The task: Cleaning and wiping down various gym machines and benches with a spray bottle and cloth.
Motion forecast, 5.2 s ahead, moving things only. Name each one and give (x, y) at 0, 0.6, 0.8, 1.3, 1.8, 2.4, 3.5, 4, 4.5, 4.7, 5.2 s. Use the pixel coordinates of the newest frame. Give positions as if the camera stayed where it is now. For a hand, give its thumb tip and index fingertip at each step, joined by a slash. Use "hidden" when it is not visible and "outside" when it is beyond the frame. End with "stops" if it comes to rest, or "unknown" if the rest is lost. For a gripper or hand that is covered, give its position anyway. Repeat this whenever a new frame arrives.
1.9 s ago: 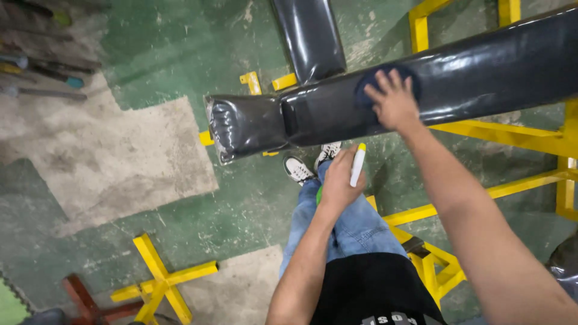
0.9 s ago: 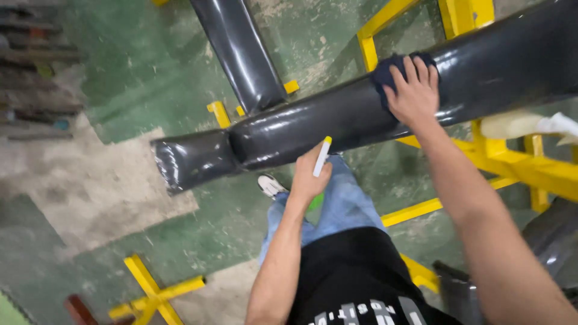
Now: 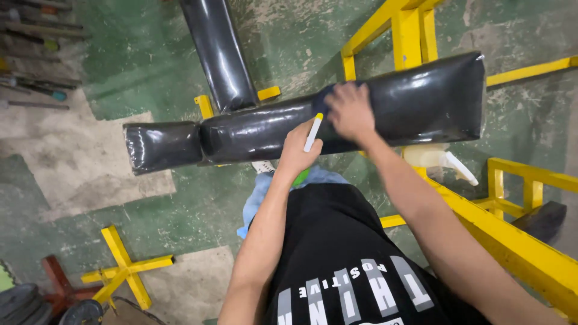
green spray bottle with white trigger head and yellow nozzle: (306, 153) (302, 151) (295, 150) (314, 134) (377, 109) (411, 102) (359, 110) (365, 117) (359, 112) (360, 112) (346, 101)
dark navy cleaning cloth: (338, 107) (353, 109) (345, 132) (385, 103) (464, 48) (468, 73) (456, 84) (435, 103) (412, 47) (394, 31) (363, 56)
left hand: (316, 140)/(316, 118) (315, 142)/(319, 119) (309, 141)/(315, 117) (331, 126)/(338, 103) (392, 102)/(399, 81) (429, 97)/(441, 80) (374, 102)/(383, 80) (382, 113)/(393, 90) (373, 104)/(381, 87) (372, 105)/(379, 85) (359, 89)/(361, 71)
right hand: (332, 116)/(329, 99) (336, 118)/(347, 93) (334, 149)/(338, 121) (375, 120)/(378, 95) (474, 41)/(486, 44) (477, 67)/(485, 74) (437, 88)/(464, 67) (415, 106)/(443, 84) (397, 62)/(412, 39) (388, 44)/(404, 24) (367, 63)/(370, 42)

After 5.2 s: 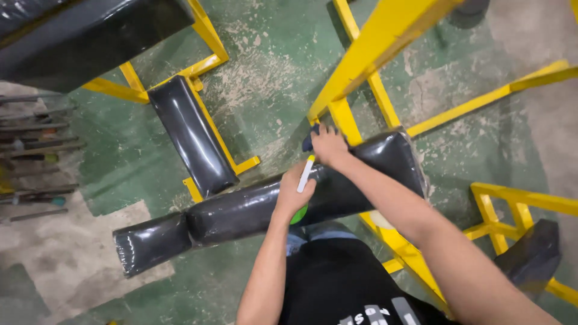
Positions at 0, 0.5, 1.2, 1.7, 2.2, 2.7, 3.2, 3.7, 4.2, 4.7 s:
green spray bottle with white trigger head and yellow nozzle: (302, 190) (288, 160) (276, 144) (280, 142) (295, 136) (295, 151) (299, 158) (305, 160) (298, 176) (275, 230)
dark navy cleaning cloth: (316, 139) (342, 80) (332, 104) (333, 102) (342, 81) (353, 72) (349, 112) (331, 101) (331, 124) (307, 216)
left hand: (310, 180)/(309, 163) (298, 150)/(296, 133) (282, 132)/(282, 119) (285, 129)/(287, 123) (302, 130)/(304, 115) (305, 142)/(305, 122) (308, 146)/(309, 126) (315, 145)/(315, 125) (308, 161)/(310, 145) (289, 223)/(299, 206)
right hand: (321, 145)/(320, 127) (329, 89)/(330, 72) (319, 111)/(320, 97) (322, 107)/(327, 100) (327, 96)/(329, 78) (337, 83)/(339, 60) (339, 123)/(332, 113) (342, 96)/(355, 90) (334, 127)/(336, 114) (309, 222)/(312, 205)

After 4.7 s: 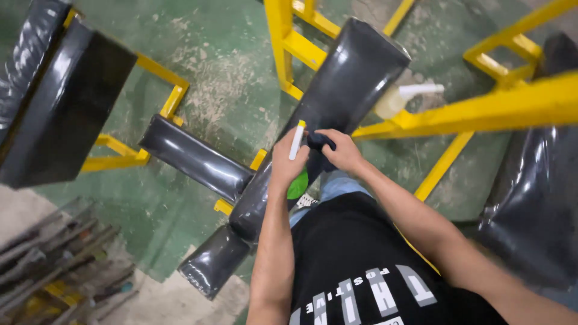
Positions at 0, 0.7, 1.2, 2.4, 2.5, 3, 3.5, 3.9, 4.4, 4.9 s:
green spray bottle with white trigger head and yellow nozzle: (297, 162) (354, 182) (391, 180) (377, 207) (378, 204) (377, 211) (391, 202) (425, 197) (427, 173) (429, 166)
dark navy cleaning cloth: (320, 143) (444, 126) (413, 131) (400, 127) (394, 127) (396, 130) (432, 153) (460, 134) (411, 130) (415, 129)
left hand: (304, 148)/(304, 130) (369, 173)/(371, 153) (401, 171)/(395, 153) (385, 191)/(379, 174) (386, 187)/(379, 173) (386, 194)/(383, 178) (412, 195)/(415, 174) (437, 193)/(436, 181) (449, 167)/(444, 152) (445, 156)/(439, 147)
right hand: (325, 146)/(318, 131) (432, 142)/(429, 124) (421, 149)/(408, 136) (402, 141)/(390, 132) (395, 141)/(384, 134) (404, 143)/(390, 135) (442, 167)/(425, 153) (474, 127)/(458, 122) (406, 139)/(410, 113) (418, 135)/(407, 121)

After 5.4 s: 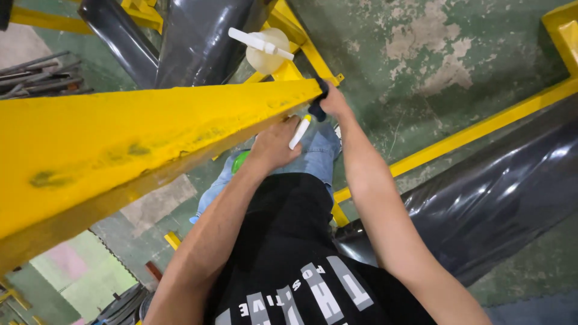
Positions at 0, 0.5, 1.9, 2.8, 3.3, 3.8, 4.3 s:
green spray bottle with white trigger head and yellow nozzle: (273, 146) (276, 151) (245, 207) (249, 255) (246, 274) (239, 270) (237, 286)
dark navy cleaning cloth: (318, 99) (315, 96) (316, 227) (299, 296) (316, 273) (283, 239) (292, 243)
left hand: (299, 145)/(298, 123) (300, 152)/(300, 129) (261, 215)/(276, 206) (259, 271)/(265, 266) (258, 279)/(270, 269) (248, 272)/(251, 265) (243, 286)/(249, 274)
right hand: (314, 102)/(321, 80) (312, 102)/(306, 76) (311, 228)/(333, 226) (298, 295)/(310, 298) (306, 275)/(319, 270) (274, 247)/(272, 232) (284, 251)/(282, 236)

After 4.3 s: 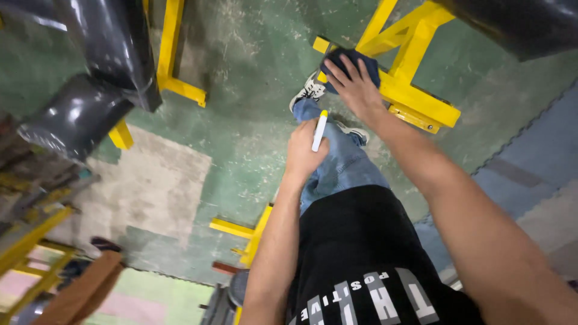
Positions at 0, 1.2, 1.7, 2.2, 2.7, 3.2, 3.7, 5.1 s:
green spray bottle with white trigger head and yellow nozzle: (313, 146) (352, 177) (377, 160) (377, 178) (355, 184) (347, 188) (350, 185) (411, 118)
dark navy cleaning cloth: (349, 71) (353, 80) (363, 105) (325, 71) (328, 83) (337, 90) (345, 98) (374, 62)
left hand: (322, 139)/(320, 121) (362, 162)/(352, 146) (378, 146)/(365, 139) (376, 166)/(361, 157) (357, 172)/(342, 163) (349, 176)/(336, 164) (354, 174)/(344, 160) (403, 106)/(387, 103)
right hand: (344, 92)/(329, 74) (363, 96)/(342, 83) (384, 112)/(363, 114) (331, 85)/(320, 79) (337, 97)/(329, 89) (345, 99)/(339, 93) (364, 104)/(346, 101) (376, 59)/(370, 54)

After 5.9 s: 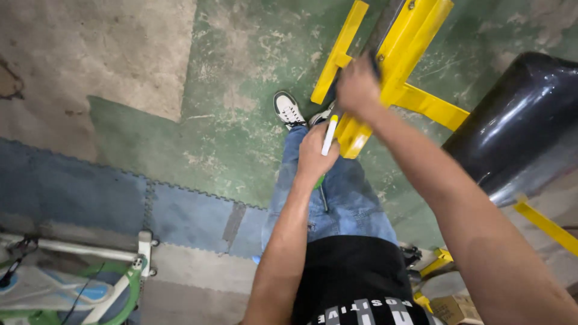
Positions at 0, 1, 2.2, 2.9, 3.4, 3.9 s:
green spray bottle with white trigger head and yellow nozzle: (324, 153) (299, 152) (355, 181) (348, 197) (373, 178) (382, 180)
dark navy cleaning cloth: (359, 77) (364, 59) (361, 116) (362, 118) (396, 118) (406, 90)
left hand: (332, 141)/(332, 123) (307, 143)/(305, 125) (360, 168)/(355, 153) (354, 188)/(349, 169) (383, 167)/(380, 150) (391, 168)/(388, 150)
right hand: (344, 92)/(349, 79) (351, 79)/(357, 73) (369, 131)/(358, 120) (372, 112)/(372, 101) (398, 124)/(403, 111) (393, 102)/(420, 81)

